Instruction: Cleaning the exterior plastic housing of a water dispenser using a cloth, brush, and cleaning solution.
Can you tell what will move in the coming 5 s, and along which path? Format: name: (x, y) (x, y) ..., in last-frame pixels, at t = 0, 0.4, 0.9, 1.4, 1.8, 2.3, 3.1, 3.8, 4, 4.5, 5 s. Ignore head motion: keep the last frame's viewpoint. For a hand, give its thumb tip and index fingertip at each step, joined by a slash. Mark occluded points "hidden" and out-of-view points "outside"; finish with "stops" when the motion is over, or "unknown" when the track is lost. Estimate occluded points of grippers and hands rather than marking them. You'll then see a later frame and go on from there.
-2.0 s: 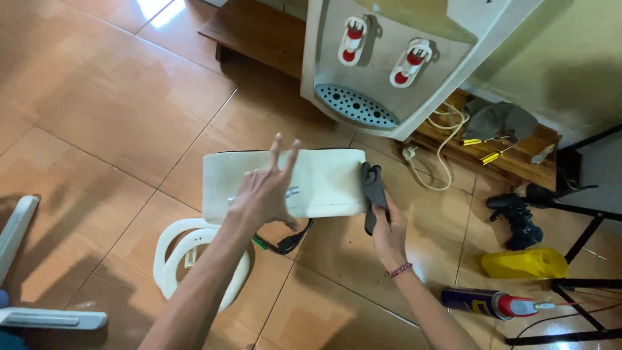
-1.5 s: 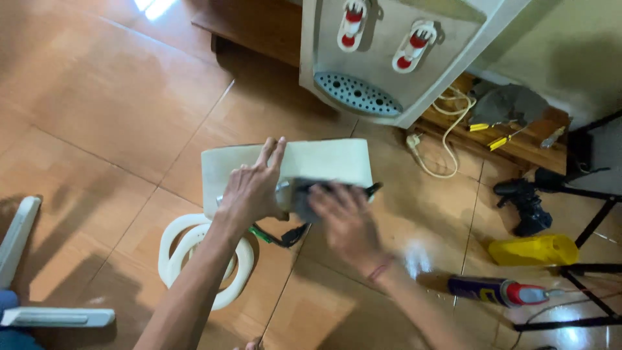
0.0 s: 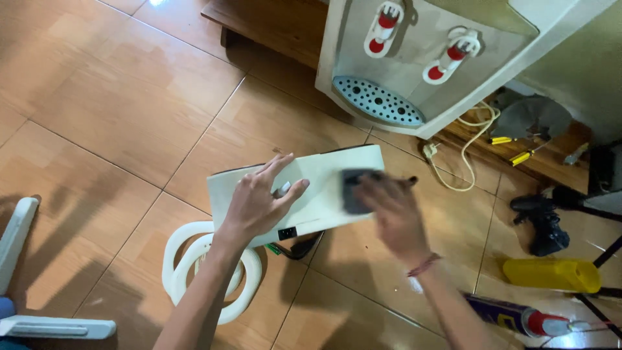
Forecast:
dark gray cleaning cloth: (362, 191) (330, 200) (358, 193) (368, 197) (378, 194) (383, 195) (405, 194) (369, 171) (371, 173) (403, 177) (415, 182)
small clear spray bottle: (278, 192) (288, 206) (302, 227) (338, 180) (341, 177) (336, 192) (345, 222) (332, 228) (330, 218) (352, 207) (361, 206)
left hand: (304, 182)/(295, 156) (300, 178)/(288, 159) (291, 191)/(292, 214) (317, 160)/(335, 163) (321, 159)/(336, 159) (327, 168)/(336, 180) (341, 200)/(350, 232) (326, 201)/(335, 230) (324, 191)/(335, 222) (344, 172)/(354, 201) (345, 164)/(359, 189)
right hand: (376, 203)/(355, 192) (307, 225)/(291, 214) (364, 213)/(347, 194) (367, 219)/(355, 202) (388, 212)/(384, 194) (394, 209)/(392, 195) (413, 206)/(414, 190) (377, 195)/(365, 171) (383, 195)/(372, 171) (410, 192)/(413, 167) (422, 197)/(429, 171)

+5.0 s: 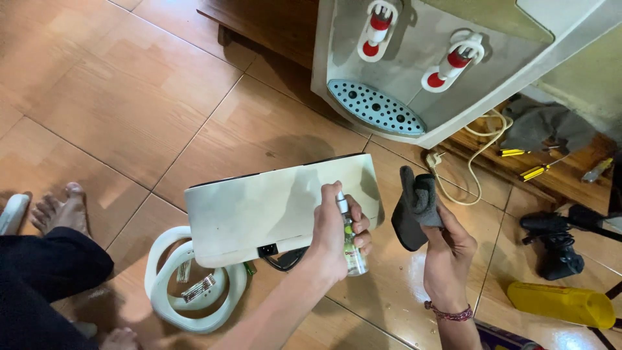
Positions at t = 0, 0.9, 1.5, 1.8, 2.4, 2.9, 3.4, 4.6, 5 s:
dark gray cleaning cloth: (416, 206) (397, 210) (335, 196) (343, 193) (462, 250) (473, 260) (367, 177) (223, 217) (330, 194)
small clear spray bottle: (350, 236) (280, 256) (223, 275) (234, 279) (415, 242) (406, 238) (396, 239) stops
left hand: (335, 185)/(349, 215) (266, 212)/(281, 243) (204, 231)/(222, 262) (221, 232)/(235, 266) (415, 252)/(420, 239) (410, 244)/(413, 216) (254, 264)/(203, 176) (227, 261)/(191, 173) (230, 260)/(191, 173)
right hand: (424, 224)/(433, 195) (407, 232)/(411, 200) (355, 220)/(339, 194) (361, 214)/(352, 190) (468, 270)/(474, 243) (475, 277)/(487, 253) (373, 192)/(372, 166) (225, 232)/(197, 227) (337, 211)/(317, 202)

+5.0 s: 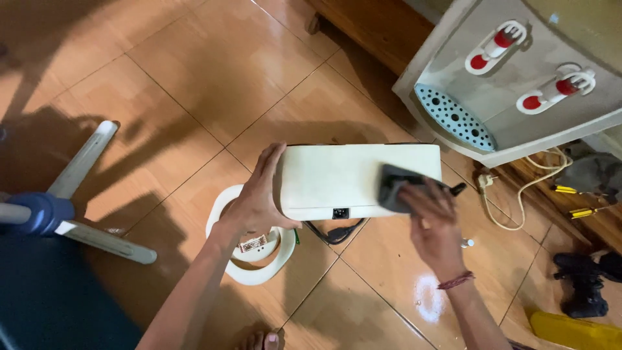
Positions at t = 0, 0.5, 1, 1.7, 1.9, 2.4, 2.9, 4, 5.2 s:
dark gray cleaning cloth: (405, 190) (334, 204) (366, 200) (434, 207) (436, 202) (431, 192) (434, 192) (442, 196) (440, 197)
left hand: (301, 228)/(283, 143) (296, 225)/(284, 141) (300, 226)/(286, 141) (301, 227)/(285, 142) (303, 224)/(285, 141) (347, 204)/(348, 164) (356, 196)/(360, 161) (356, 203)/(360, 174) (352, 201)/(361, 163)
right hand: (408, 206)/(391, 194) (342, 226)/(317, 217) (353, 223)/(337, 209) (449, 220)/(429, 210) (457, 220)/(437, 204) (444, 216)/(435, 195) (440, 213)/(437, 197) (450, 219)/(442, 197) (446, 219)/(441, 196)

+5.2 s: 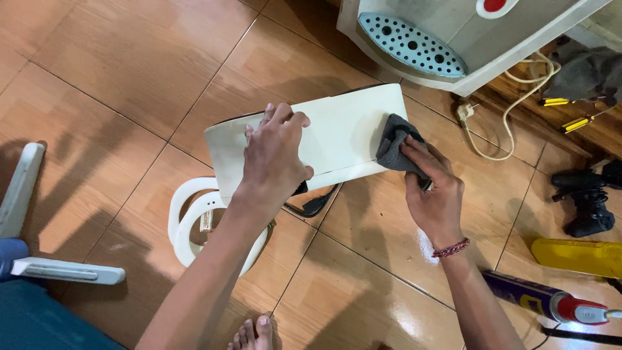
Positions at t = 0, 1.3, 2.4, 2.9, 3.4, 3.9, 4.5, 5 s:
dark gray cleaning cloth: (399, 146) (397, 155) (477, 206) (454, 221) (457, 210) (460, 184) stops
left hand: (303, 171)/(304, 124) (340, 166)/(332, 148) (399, 231)/(393, 217) (414, 243)/(415, 236) (415, 248)/(419, 242) (371, 205)/(374, 198) (217, 213)/(205, 193) (244, 249)/(240, 225)
right hand: (410, 169)/(400, 145) (409, 184)/(399, 157) (512, 220)/(541, 189) (481, 228)/(508, 212) (475, 219)/(496, 212) (440, 217)/(460, 201) (297, 233)/(292, 227) (271, 229)/(269, 214)

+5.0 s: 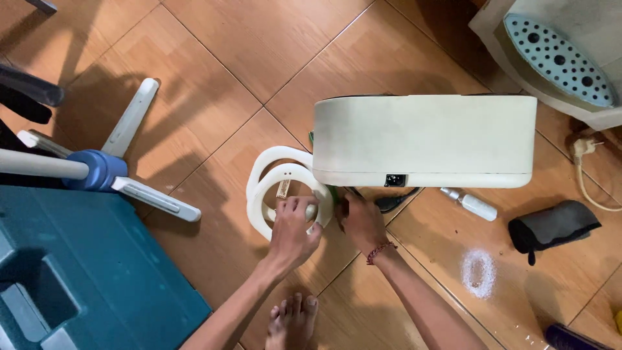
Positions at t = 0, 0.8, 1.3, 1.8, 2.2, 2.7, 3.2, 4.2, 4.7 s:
green toothbrush: (333, 193) (384, 236) (475, 238) (554, 221) (557, 211) (551, 211) (563, 219) (550, 219) (564, 215)
left hand: (316, 228)/(317, 205) (386, 236)/(366, 216) (477, 271)/(470, 260) (424, 202)/(432, 187) (395, 183)/(396, 154) (386, 180)/(391, 148) stops
right hand: (344, 216)/(344, 201) (408, 295)/(409, 291) (465, 282)/(486, 239) (547, 248)/(548, 211) (554, 236)/(548, 205) (550, 236)/(535, 205) (559, 242)/(557, 197) (549, 244)/(545, 199) (553, 237)/(551, 195)

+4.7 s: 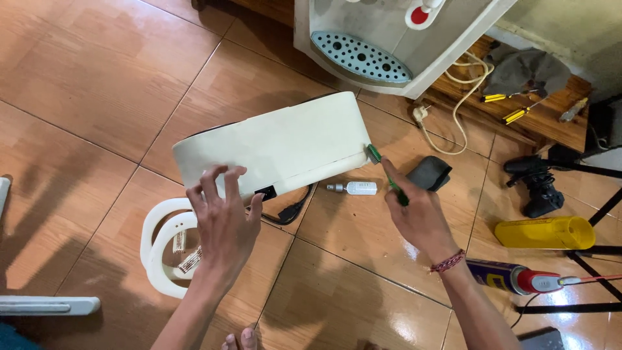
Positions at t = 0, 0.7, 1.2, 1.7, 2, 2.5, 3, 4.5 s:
green toothbrush: (388, 174) (370, 180) (378, 179) (369, 182) (372, 180) (354, 188) (340, 193) (326, 203)
right hand: (390, 193)/(378, 163) (378, 199)/(364, 166) (382, 197)/(370, 164) (373, 202)/(360, 168) (373, 204)/(364, 169) (360, 207)/(348, 173) (351, 210)/(335, 176) (335, 225)/(324, 186)

